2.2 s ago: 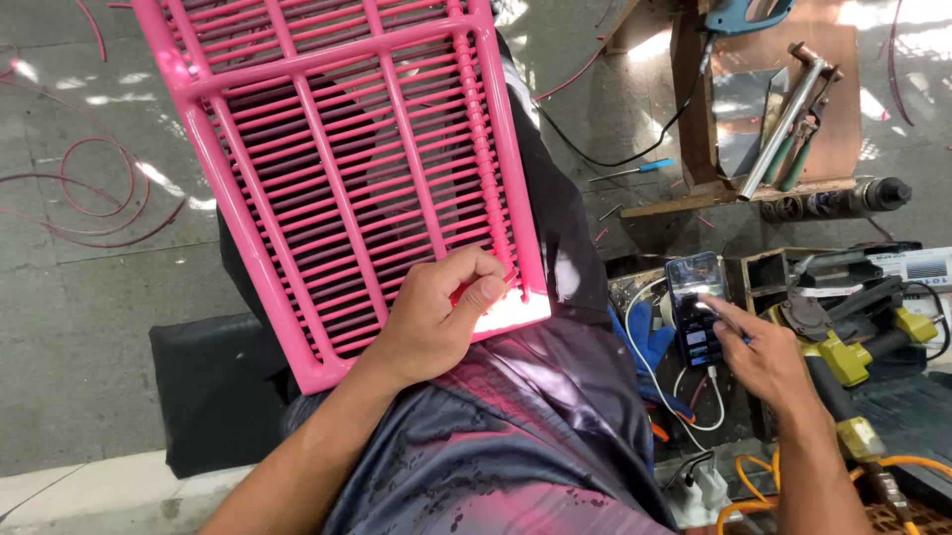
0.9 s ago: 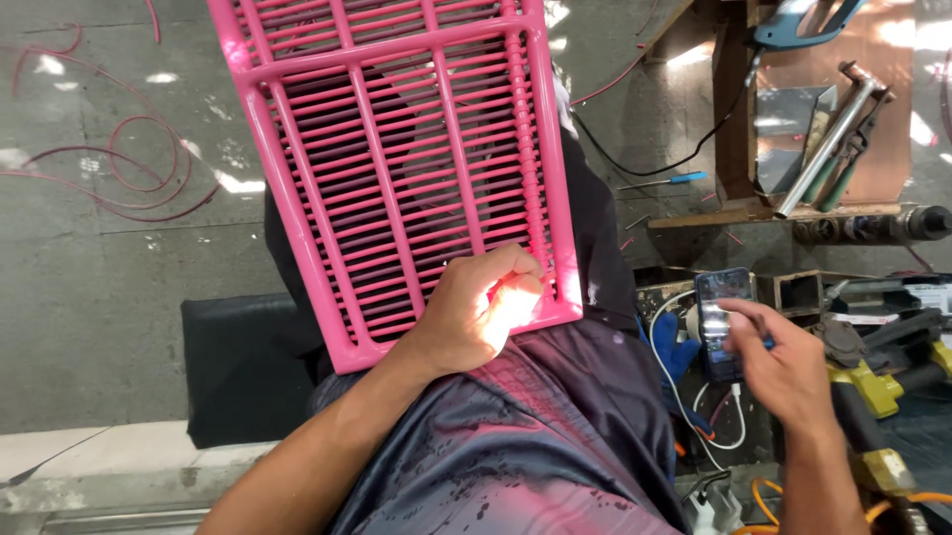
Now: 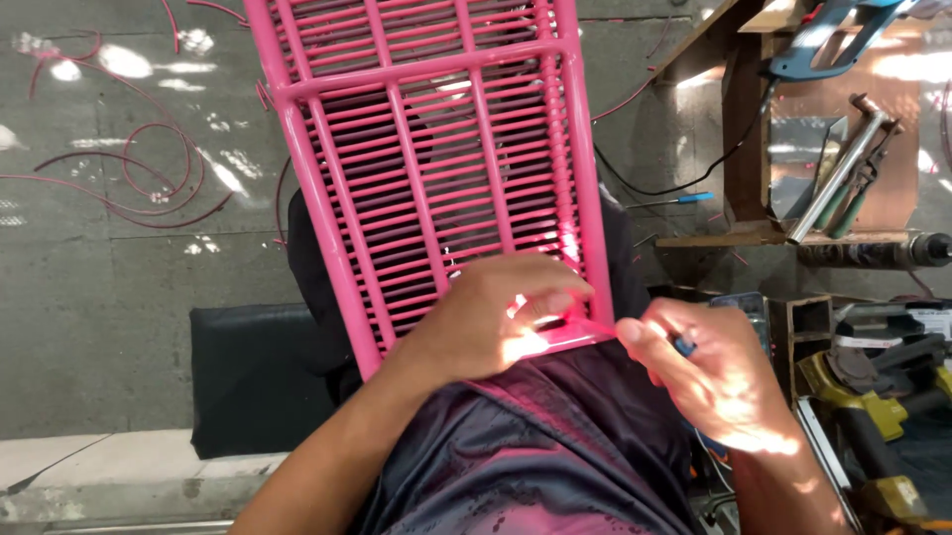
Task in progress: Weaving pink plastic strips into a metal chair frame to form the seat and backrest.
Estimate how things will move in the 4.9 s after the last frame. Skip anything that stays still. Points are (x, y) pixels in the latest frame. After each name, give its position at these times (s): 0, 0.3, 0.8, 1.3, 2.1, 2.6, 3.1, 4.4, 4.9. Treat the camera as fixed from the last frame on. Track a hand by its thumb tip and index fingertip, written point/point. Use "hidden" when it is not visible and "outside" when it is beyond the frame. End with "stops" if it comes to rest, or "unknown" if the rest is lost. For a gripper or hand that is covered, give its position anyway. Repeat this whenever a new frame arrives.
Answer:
pink woven chair frame: (439, 163) (447, 165) (458, 162) (459, 154) (454, 153) (469, 160) (451, 151) (452, 168) (443, 171)
pink plastic strip: (599, 327) (611, 333) (625, 313) (605, 303) (603, 302) (618, 319) hidden (594, 331) (626, 336)
blue-handled awl: (680, 343) (678, 346) hidden hidden hidden (669, 333) (655, 347) (648, 335) (703, 353)
left hand: (569, 314)/(583, 291) (588, 319)/(589, 308) (595, 314)/(588, 305) (597, 309)/(591, 299) (591, 309)/(582, 298) (608, 326)/(620, 310) (602, 317)/(619, 305) (585, 323)/(588, 316) (551, 308)/(585, 283)
right hand: (628, 325)/(653, 365) (630, 338)/(631, 345) (674, 382)/(632, 315) (711, 361)/(664, 311) (645, 360)/(620, 304) (697, 373)/(681, 327) (680, 382)/(664, 341) (605, 338)/(615, 346) (660, 348)/(674, 363)

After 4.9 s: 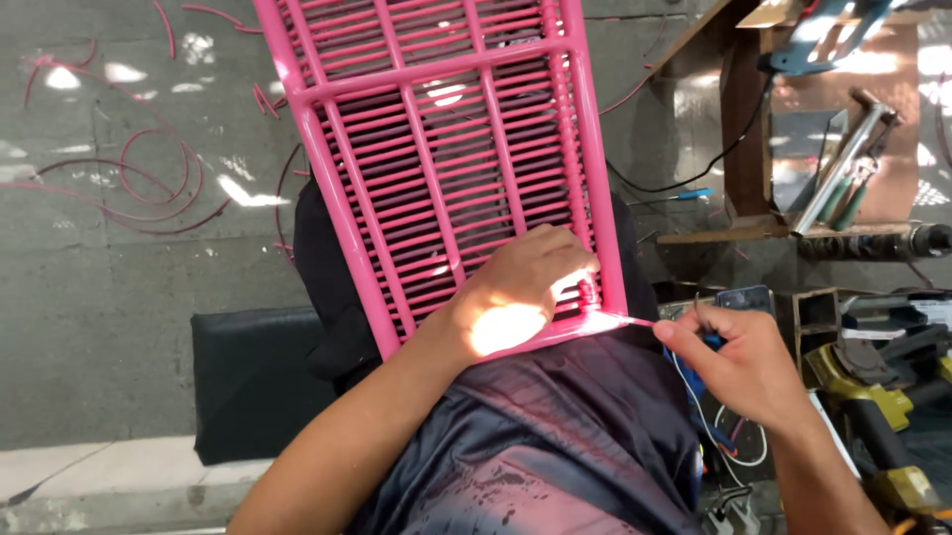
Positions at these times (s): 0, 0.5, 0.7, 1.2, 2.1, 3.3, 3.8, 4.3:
pink plastic strip: (631, 321) (624, 301) (626, 296) (636, 310) (639, 310) hidden hidden hidden
blue-handled awl: (708, 336) (685, 306) (689, 295) (709, 307) (697, 323) hidden hidden hidden
left hand: (556, 292)/(590, 265) (571, 301)/(592, 269) (577, 314)/(597, 276) (590, 344)/(593, 294) (596, 337)/(593, 286) unknown
right hand: (664, 331)/(679, 347) (651, 293)/(649, 313) (657, 282)/(658, 301) (670, 308)/(666, 318) (683, 313)/(684, 330) unknown

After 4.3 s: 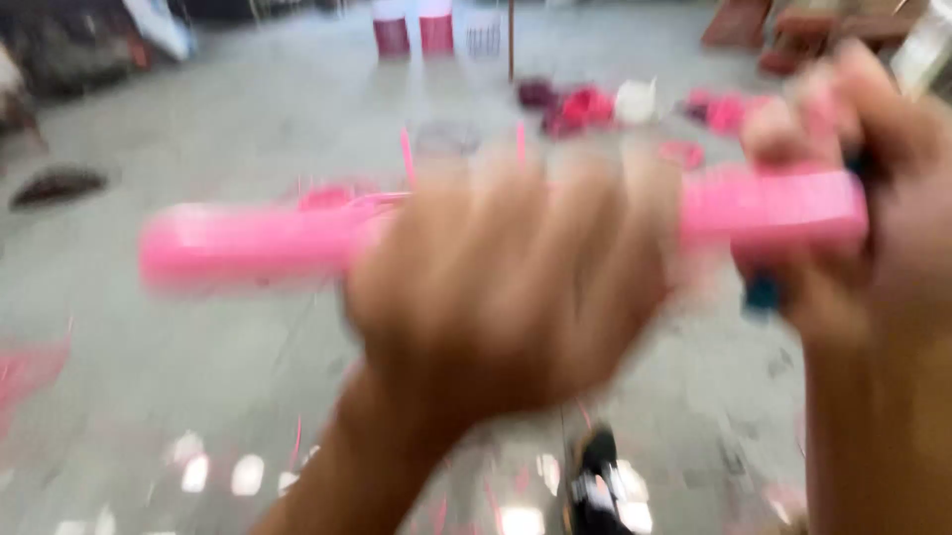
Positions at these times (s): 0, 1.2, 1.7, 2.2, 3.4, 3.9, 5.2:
pink woven chair frame: (498, 223) outside outside outside outside (515, 510) (550, 530)
blue-handled awl: (765, 290) outside outside outside outside outside hidden
left hand: (663, 208)/(609, 173) outside outside outside outside outside outside

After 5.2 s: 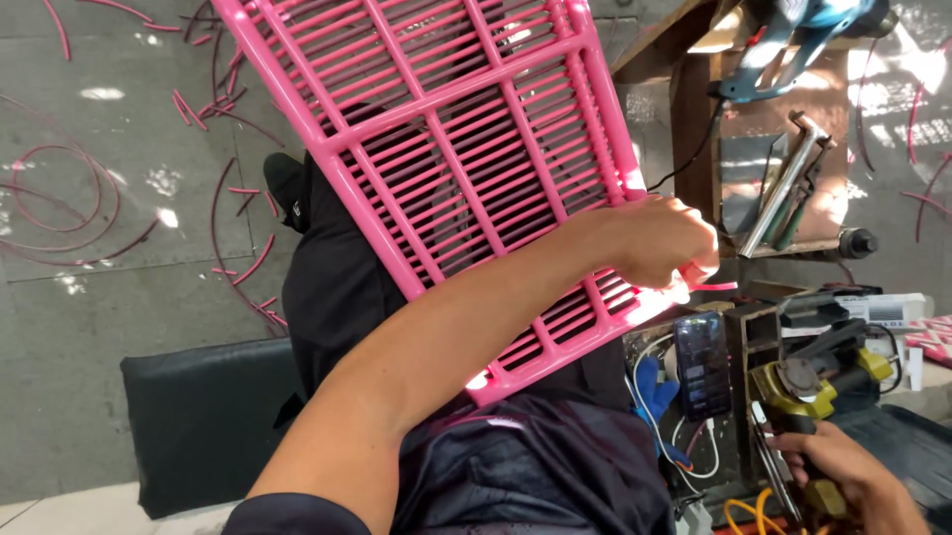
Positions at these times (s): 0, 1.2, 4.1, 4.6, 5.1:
pink woven chair frame: (454, 141) (427, 137) (449, 142) (445, 143) (453, 137)
pink plastic strip: (711, 287) (726, 296) (671, 293) (670, 291) (679, 292)
yellow pneumatic staple gun: (800, 424) (642, 418) hidden hidden hidden
left hand: (676, 300)/(682, 282) (692, 308)/(703, 290) (643, 304)/(639, 282) (644, 306)/(638, 282) (651, 303)/(650, 282)
right hand: (770, 440)/(773, 445) (649, 481)/(679, 390) unknown

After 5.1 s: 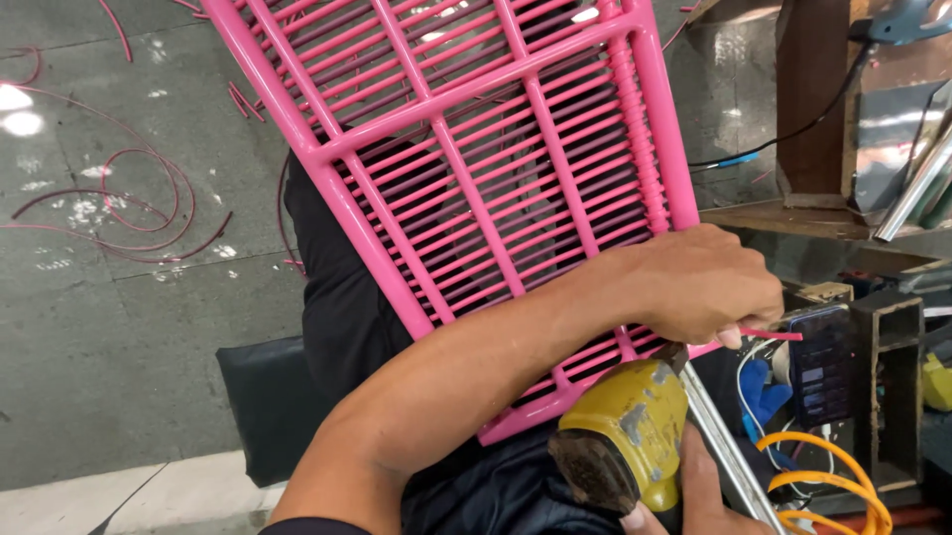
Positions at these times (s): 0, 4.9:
pink woven chair frame: (483, 149) (383, 290)
pink plastic strip: (769, 334) (593, 439)
left hand: (730, 345)/(729, 320) (556, 465)/(566, 437)

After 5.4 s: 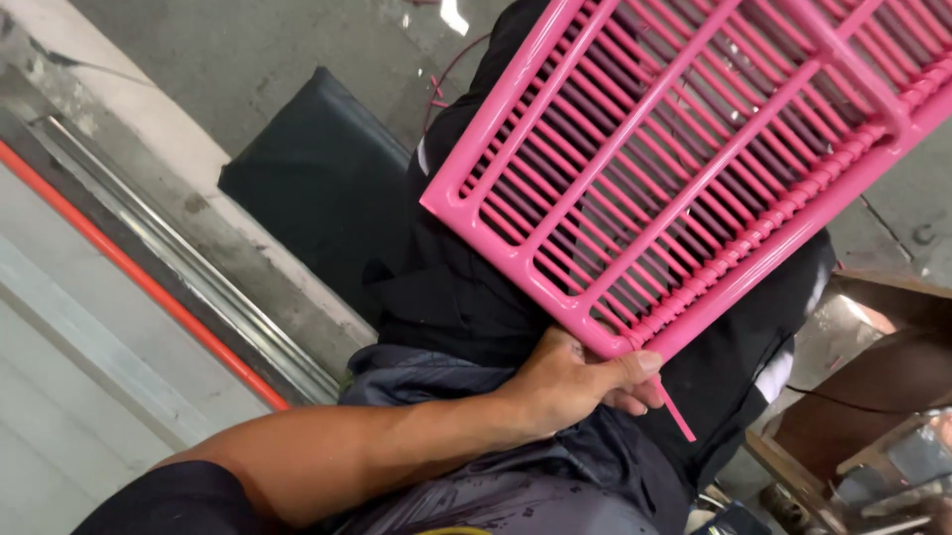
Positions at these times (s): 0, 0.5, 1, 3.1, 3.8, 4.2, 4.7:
pink woven chair frame: (677, 134) (696, 125) (713, 133) (658, 124) (655, 134) (653, 138) (650, 145)
pink plastic strip: (671, 406) (687, 398) (689, 414) (635, 360) (605, 329) (603, 325) (599, 322)
metal-handled hammer: hidden hidden (724, 385) (870, 351) stops
left hand: (652, 358)/(654, 352) (675, 363)/(671, 351) (680, 379)/(678, 362) (636, 340)/(642, 331) (570, 329)/(598, 312) (564, 321)/(594, 313) (559, 317)/(603, 309)

